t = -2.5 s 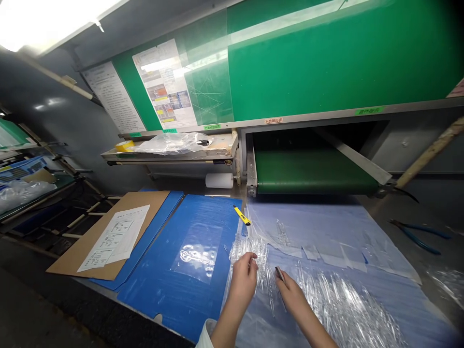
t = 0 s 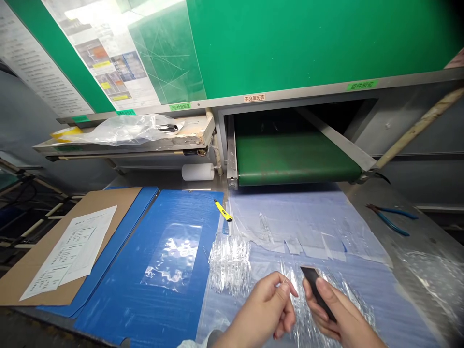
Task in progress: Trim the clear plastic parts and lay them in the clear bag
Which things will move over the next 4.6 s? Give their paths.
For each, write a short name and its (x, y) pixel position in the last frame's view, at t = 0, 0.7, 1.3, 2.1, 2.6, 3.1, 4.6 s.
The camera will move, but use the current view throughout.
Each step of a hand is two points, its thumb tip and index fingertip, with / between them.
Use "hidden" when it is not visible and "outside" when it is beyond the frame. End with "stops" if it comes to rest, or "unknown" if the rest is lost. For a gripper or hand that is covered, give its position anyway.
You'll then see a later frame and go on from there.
flat red and black trimming tool: (318, 291) (310, 283) (316, 287) (316, 286) (317, 283) (317, 285) (321, 284)
bunch of clear plastic parts: hidden hidden hidden (283, 299) (281, 297) (283, 302) (291, 293)
left hand: (292, 280)/(296, 296) (290, 294)/(296, 319) (280, 281)/(284, 296) (289, 293)/(296, 292) (287, 296)/(292, 311) (283, 294)/(284, 308) (283, 306)/(292, 305)
right hand: (315, 275)/(305, 299) (300, 286)/(314, 309) (308, 283)/(314, 303) (317, 285)/(310, 295) (300, 279)/(311, 298) (305, 278)/(310, 295) (307, 275)/(307, 288)

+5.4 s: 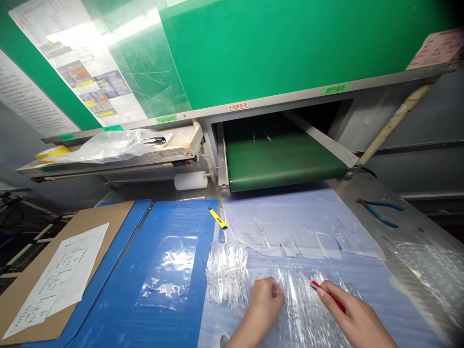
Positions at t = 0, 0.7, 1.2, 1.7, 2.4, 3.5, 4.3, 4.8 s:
flat red and black trimming tool: (329, 296) (308, 291) (303, 293) (286, 258) (316, 273) (320, 283) (315, 294) (329, 295)
bunch of clear plastic parts: (276, 290) (287, 304) (287, 301) (267, 325) (281, 282) (271, 290) (285, 306) (274, 295)
left hand: (281, 297)/(279, 296) (288, 307)/(297, 303) (284, 318)/(296, 307) (276, 337)/(274, 329) (283, 294)/(284, 284) (290, 290)/(285, 293) (285, 316)/(288, 323) (280, 296)/(279, 306)
right hand: (315, 290)/(329, 311) (300, 285)/(309, 304) (297, 286)/(300, 302) (284, 254)/(286, 265) (312, 271)/(321, 292) (310, 280)/(324, 300) (306, 288)/(311, 306) (314, 287)/(320, 304)

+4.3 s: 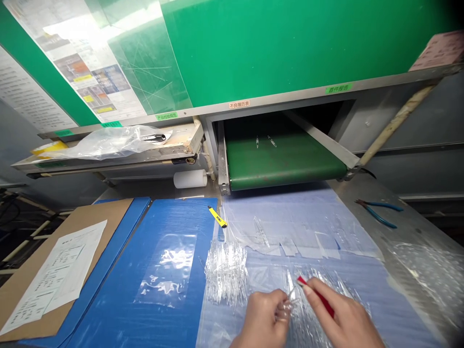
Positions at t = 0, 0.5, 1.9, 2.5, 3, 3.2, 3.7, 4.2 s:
flat red and black trimming tool: (315, 295) (329, 295) (343, 303) (332, 288) (335, 296) (343, 300) (349, 307) (314, 307)
bunch of clear plastic parts: (285, 306) (274, 295) (285, 281) (293, 303) (283, 308) (284, 317) (284, 340) (279, 322)
left hand: (285, 317)/(289, 324) (280, 296)/(279, 307) (296, 284)/(294, 292) (293, 309)/(303, 321) (288, 314)/(297, 317) outside outside (294, 318)/(294, 332)
right hand: (307, 288)/(312, 306) (314, 288)/(320, 305) (329, 295)/(341, 319) (319, 282)/(329, 302) (324, 289)/(332, 308) (330, 294)/(345, 315) (332, 298)/(346, 322) (304, 298)/(315, 320)

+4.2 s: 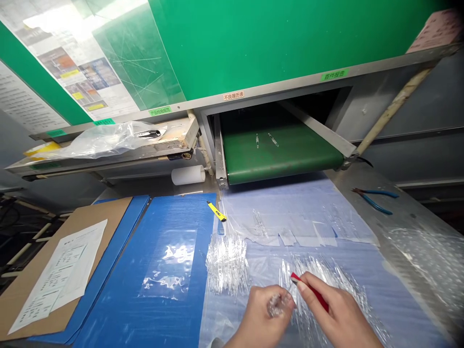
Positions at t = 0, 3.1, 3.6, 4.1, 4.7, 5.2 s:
flat red and black trimming tool: (310, 291) (317, 272) (319, 276) (319, 281) (334, 293) (314, 276)
bunch of clear plastic parts: (277, 305) (276, 295) (275, 297) (278, 272) (272, 269) (275, 287)
left hand: (291, 301)/(291, 314) (284, 293)/(285, 302) (282, 295)/(287, 302) (281, 278)/(280, 280) (286, 271)/(277, 270) (292, 288)/(293, 288)
right hand: (300, 282)/(311, 302) (298, 267)/(310, 287) (299, 270)/(309, 289) (308, 275)/(324, 294) (320, 269)/(328, 296) (304, 272)/(315, 291)

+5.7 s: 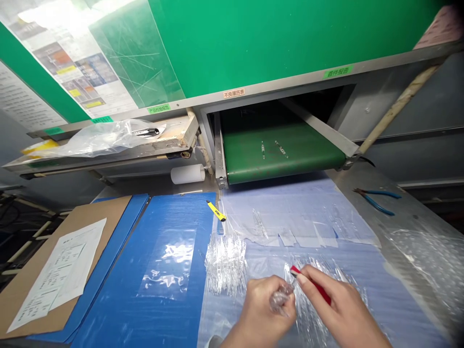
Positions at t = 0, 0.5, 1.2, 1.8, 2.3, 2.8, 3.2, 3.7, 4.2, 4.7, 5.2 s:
flat red and black trimming tool: (312, 284) (306, 273) (326, 277) (323, 286) (299, 282) (337, 291) (342, 290) (324, 280) (322, 279) (316, 275) (317, 268)
bunch of clear plastic parts: (280, 300) (268, 293) (266, 296) (277, 300) (285, 329) (286, 286) (277, 281) (285, 302) (285, 300) outside (267, 292)
left hand: (292, 303)/(295, 309) (290, 285)/(288, 292) (296, 292)/(290, 298) (298, 301)/(296, 301) (306, 346)/(303, 318) (288, 299)/(286, 292) (278, 292)/(281, 291) (305, 298)/(300, 300) (302, 304)/(303, 311) (292, 317)/(299, 319) (298, 292)/(292, 303)
right hand: (301, 275)/(313, 296) (303, 271)/(315, 295) (316, 262)/(317, 287) (316, 271)/(305, 285) (298, 276)/(289, 282) (325, 288)/(333, 304) (322, 282)/(326, 290) (303, 271)/(306, 284) (317, 281)/(329, 308) (311, 275)/(321, 299) (320, 271)/(338, 297)

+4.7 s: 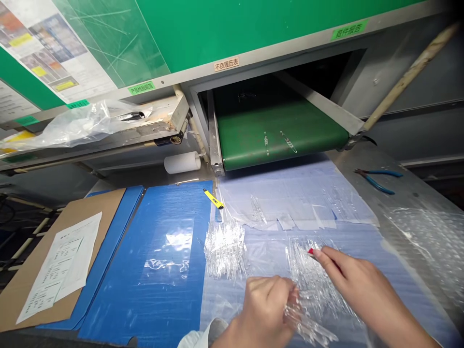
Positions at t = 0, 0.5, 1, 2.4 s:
flat red and black trimming tool: (315, 254) (317, 248) (321, 252) (294, 239)
bunch of clear plastic parts: (303, 321) (265, 274) (274, 280) (265, 299)
left hand: (289, 293)/(296, 294) (298, 273)/(291, 284) (289, 283)/(282, 295) (291, 340)/(298, 319)
right hand: (310, 255)/(319, 276) (321, 250)/(337, 274) (304, 248)/(320, 270) (292, 241)/(292, 248)

